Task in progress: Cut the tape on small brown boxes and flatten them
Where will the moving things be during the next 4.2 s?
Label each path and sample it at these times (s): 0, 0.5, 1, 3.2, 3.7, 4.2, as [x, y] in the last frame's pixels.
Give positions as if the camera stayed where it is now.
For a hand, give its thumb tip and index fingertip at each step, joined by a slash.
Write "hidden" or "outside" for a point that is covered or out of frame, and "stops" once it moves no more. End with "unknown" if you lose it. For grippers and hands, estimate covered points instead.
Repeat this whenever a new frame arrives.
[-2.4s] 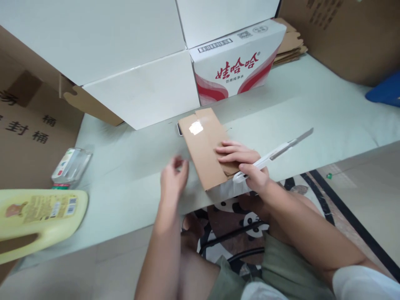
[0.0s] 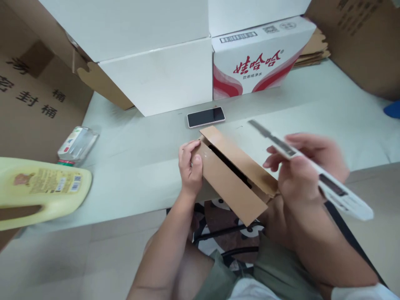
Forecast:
small brown cardboard box: [235, 177] [206, 171] [202, 154] [198, 152] [203, 156] [202, 156]
white utility knife: [312, 171] [252, 134] [250, 121] stops
left hand: [198, 155]/[201, 144] [161, 145]/[164, 137] [159, 140]/[164, 139] unknown
right hand: [296, 153]/[285, 142] [252, 144]/[248, 129] [246, 168]/[227, 149] [261, 147]/[248, 148] [252, 144]/[253, 152] [255, 151]/[248, 143]

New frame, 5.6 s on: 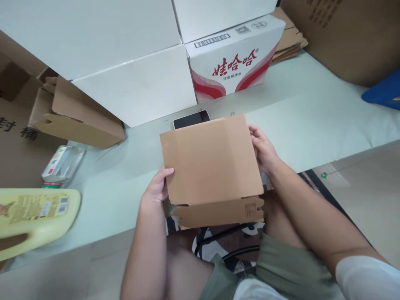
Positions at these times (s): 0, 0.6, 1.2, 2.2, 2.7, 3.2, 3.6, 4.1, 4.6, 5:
small brown cardboard box: [212, 169] [216, 178] [182, 144] [194, 149] [197, 155] [387, 86] [284, 52] stops
left hand: [176, 170]/[179, 166] [186, 163]/[180, 153] [151, 154]/[143, 155] [135, 165]/[125, 153] [141, 158]/[147, 155] [157, 156]/[160, 158] [154, 156]/[157, 157] [146, 160]/[150, 162] [128, 167]/[133, 170] [109, 178]/[111, 183]
right hand: [245, 137]/[241, 129] [235, 141]/[237, 148] [235, 144]/[231, 138] [234, 142]/[235, 141] [233, 157]/[234, 152] [379, 121]/[382, 129] [296, 102]/[302, 98] [202, 130]/[196, 126] [191, 134]/[186, 127] [112, 154]/[97, 149]

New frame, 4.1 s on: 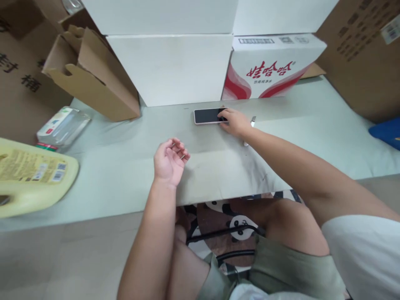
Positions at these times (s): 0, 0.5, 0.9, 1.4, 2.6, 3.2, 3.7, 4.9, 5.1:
small brown cardboard box: [94, 77] [94, 77] [94, 77] [99, 76] [169, 157] [174, 160] [177, 163] [175, 137] [199, 137]
left hand: [172, 140]/[176, 143] [153, 142]/[158, 147] [127, 150]/[130, 155] [102, 158]/[106, 162] [97, 140]/[112, 138] [126, 137]/[127, 145] [148, 136]/[149, 128] unknown
right hand: [222, 125]/[217, 120] [212, 126]/[207, 119] [132, 126]/[116, 117] [91, 88]/[85, 79] [208, 164]/[207, 142] [217, 159]/[221, 142] [217, 165]/[211, 163] [216, 170]/[221, 136] [225, 165]/[234, 129]

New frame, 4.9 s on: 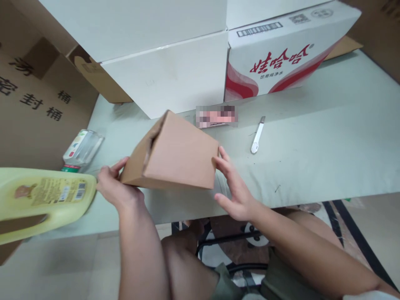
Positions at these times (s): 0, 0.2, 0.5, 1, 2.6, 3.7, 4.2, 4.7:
white utility knife: [258, 136] [258, 136] [258, 136] [258, 136] [248, 244] [253, 146] [262, 136] [262, 136]
small brown cardboard box: [174, 154] [199, 150] [217, 148] [182, 191] [199, 182] [188, 177] [190, 167] [199, 164]
right hand: [215, 193]/[219, 156] [224, 189]/[230, 150] [240, 186]/[229, 158] [210, 213]/[199, 211] [260, 270]/[242, 262] [240, 159]/[243, 150] [233, 178]/[221, 161] [229, 188]/[225, 162]

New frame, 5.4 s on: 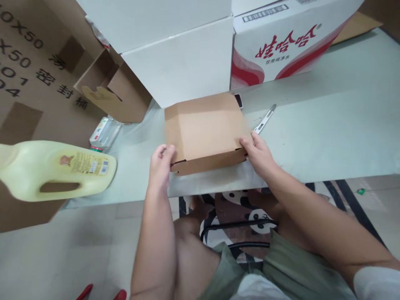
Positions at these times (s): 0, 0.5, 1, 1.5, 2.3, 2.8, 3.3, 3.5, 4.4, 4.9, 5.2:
small brown cardboard box: [206, 133] [206, 151] [196, 142] [208, 132] outside [360, 13] stops
small brown cardboard box: [116, 88] [116, 88] [116, 88] [116, 88] [116, 88] [116, 88] [116, 88] [116, 88] [180, 161] [217, 155] [226, 148]
right hand: [240, 136]/[242, 140] [257, 131]/[252, 135] [246, 134]/[251, 133] [240, 142]/[242, 146] outside [320, 122]/[320, 113] [289, 113]/[287, 113] [213, 119]/[211, 116] [175, 142]/[187, 156] [257, 157]/[253, 152] unknown

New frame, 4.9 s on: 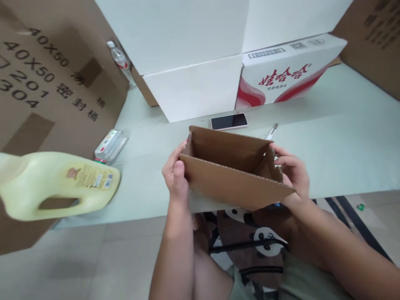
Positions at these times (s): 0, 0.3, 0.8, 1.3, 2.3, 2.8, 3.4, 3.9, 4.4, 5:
small brown cardboard box: [234, 169] [243, 162] [252, 157] [249, 160] [251, 159] [247, 164] [249, 165] [249, 165] [251, 166] [217, 149]
left hand: [178, 159]/[186, 145] [198, 153]/[197, 137] [222, 164]/[201, 156] [206, 165]/[208, 170] [217, 152]/[212, 150] [218, 154]/[204, 134] [218, 152]/[220, 145] [217, 153]/[220, 147] [215, 155]/[217, 149] [181, 143]/[181, 143]

